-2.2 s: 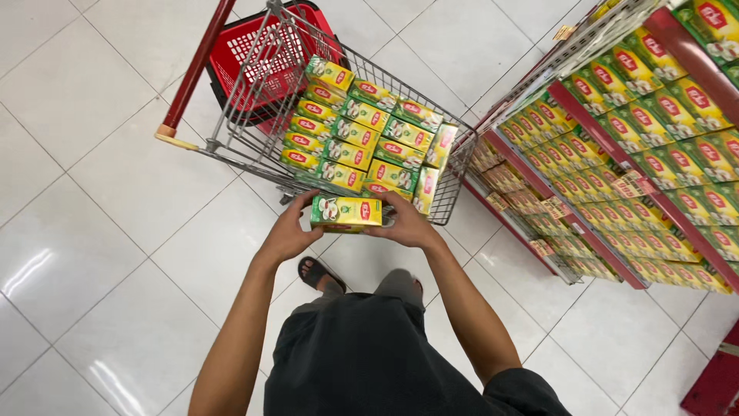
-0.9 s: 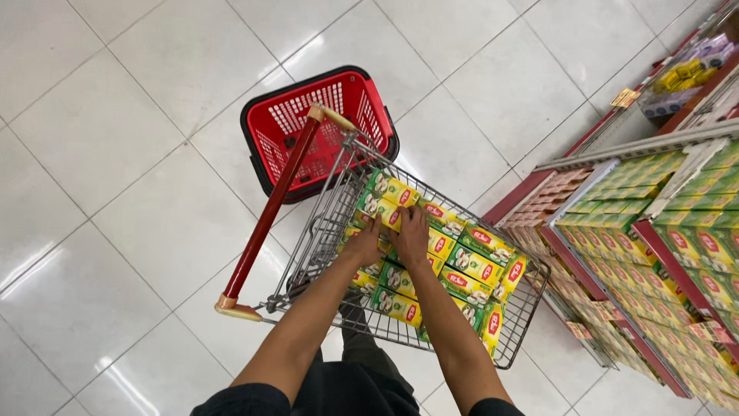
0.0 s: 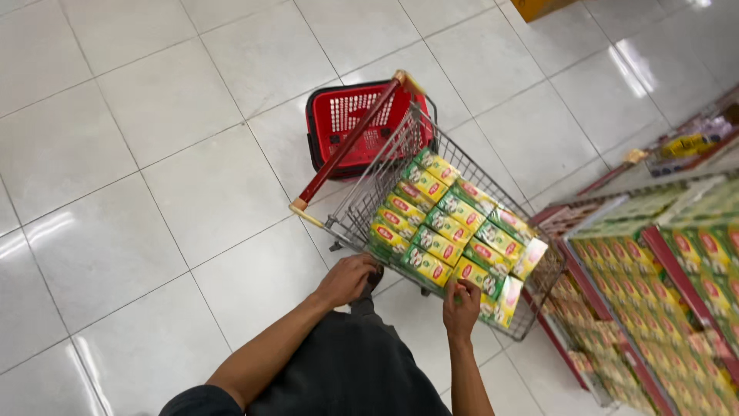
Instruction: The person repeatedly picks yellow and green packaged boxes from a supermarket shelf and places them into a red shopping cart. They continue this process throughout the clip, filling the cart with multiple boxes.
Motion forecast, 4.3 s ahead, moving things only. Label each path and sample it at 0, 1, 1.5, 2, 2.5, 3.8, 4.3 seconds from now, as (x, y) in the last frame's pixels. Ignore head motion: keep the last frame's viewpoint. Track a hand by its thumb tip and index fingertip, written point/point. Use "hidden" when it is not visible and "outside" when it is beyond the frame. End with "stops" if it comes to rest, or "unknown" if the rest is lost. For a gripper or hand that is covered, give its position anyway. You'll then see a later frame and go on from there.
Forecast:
yellow and green tea box: hidden hidden hidden hidden hidden outside (647, 410)
left hand: (369, 274)/(376, 270) (319, 343)/(314, 335) outside (457, 376)/(453, 377) outside outside outside/(609, 382)
right hand: (451, 281)/(451, 291) outside outside outside outside outside (678, 412)/(662, 387)

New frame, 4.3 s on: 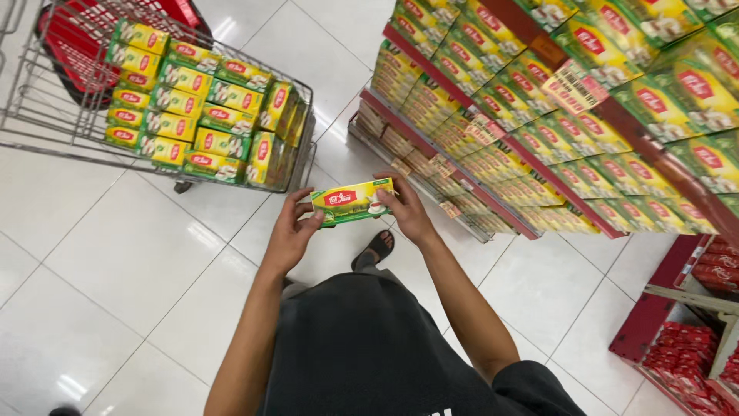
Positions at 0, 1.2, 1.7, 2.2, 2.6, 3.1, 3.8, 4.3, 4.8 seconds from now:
yellow and green tea box: (352, 201) (154, 197) (105, 131) (104, 67) (123, 81) (133, 82) (138, 88) (145, 89) (133, 82)
left hand: (321, 213)/(312, 189) (135, 226)/(121, 194) (78, 152)/(77, 119) (88, 92)/(98, 62) (115, 91)/(132, 75) (131, 90)/(145, 83) (129, 97)/(139, 81) (140, 98)/(146, 84) (171, 106)/(169, 92)
right hand: (379, 192)/(375, 175) (173, 213)/(184, 178) (136, 150)/(143, 116) (137, 98)/(147, 64) (147, 122)/(156, 99) (157, 110)/(154, 79) (160, 112)/(160, 93) (163, 113)/(167, 96) (182, 123)/(188, 130)

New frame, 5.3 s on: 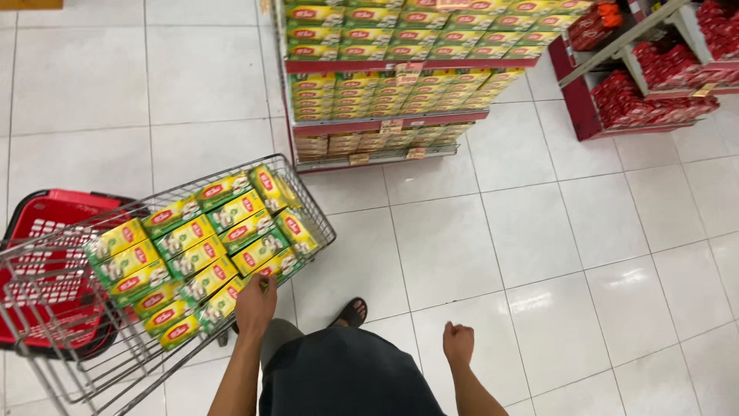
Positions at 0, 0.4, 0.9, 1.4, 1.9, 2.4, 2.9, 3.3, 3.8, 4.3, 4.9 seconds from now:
yellow and green tea box: hidden hidden outside outside outside outside outside (462, 105) (384, 297) (279, 326) (137, 327)
left hand: (274, 275)/(271, 285) (319, 244)/(314, 257) (373, 157)/(366, 157) (477, 7)/outside outside outside outside (474, 125)/(436, 95) (405, 326)/(359, 315) (285, 355)/(245, 343) (165, 363)/(135, 352)
right hand: (450, 320)/(448, 340) (442, 280)/(442, 292) (457, 159)/(456, 157) outside outside outside outside (482, 89)/(472, 68) (381, 267)/(372, 272) (306, 323)/(282, 298) (176, 324)/(155, 303)

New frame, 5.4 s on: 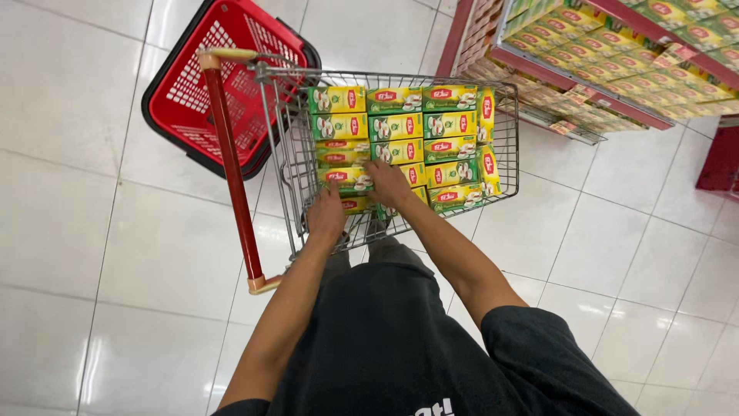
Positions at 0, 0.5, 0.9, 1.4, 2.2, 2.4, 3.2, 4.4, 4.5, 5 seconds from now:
left hand: (339, 209)/(331, 180) (363, 204)/(348, 155) (342, 190)/(345, 157) (339, 178)/(342, 159) (416, 209)/(401, 182) (455, 209)/(436, 186) (587, 133)/(583, 114) outside outside outside
right hand: (372, 192)/(364, 164) (361, 203)/(363, 173) (368, 191)/(367, 163) (367, 184)/(367, 167) (500, 262)/(503, 262) (518, 296)/(521, 296) (727, 186)/(738, 178) outside outside outside

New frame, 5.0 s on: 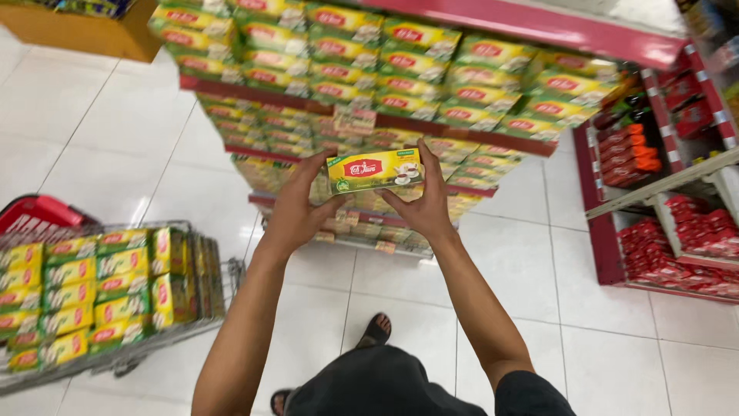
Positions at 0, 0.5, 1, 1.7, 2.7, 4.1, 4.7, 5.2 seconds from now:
yellow and green tea box: (374, 170) (170, 398) (62, 414) outside (21, 352) outside (6, 347) (6, 347)
left hand: (346, 197)/(335, 149) outside/(130, 410) outside outside outside/(19, 365) (27, 353)/(51, 329) (59, 369)/(85, 323) (74, 358)/(94, 318)
right hand: (382, 189)/(421, 141) (188, 412)/(183, 365) outside/(78, 380) (2, 370)/(11, 334) (55, 359)/(43, 335) (109, 338)/(132, 320) (145, 307)/(171, 294) (156, 302)/(181, 290)

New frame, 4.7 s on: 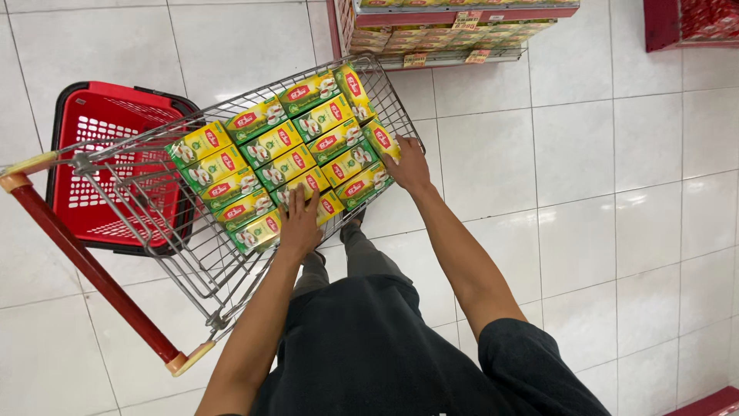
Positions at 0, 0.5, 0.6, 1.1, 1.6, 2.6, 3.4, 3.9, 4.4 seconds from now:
left hand: (319, 232)/(317, 190) (330, 221)/(324, 183) (337, 221)/(334, 182) (354, 205)/(355, 175) (348, 205)/(343, 185) (358, 193)/(362, 173) (455, 161)/(459, 139) (533, 95)/(533, 70) outside
right hand: (384, 157)/(396, 138) (379, 152)/(384, 136) (379, 155)/(391, 139) (372, 138)/(384, 132) (357, 114)/(361, 91) (417, 193)/(419, 188) (519, 171)/(520, 165) (681, 70)/(693, 54) outside

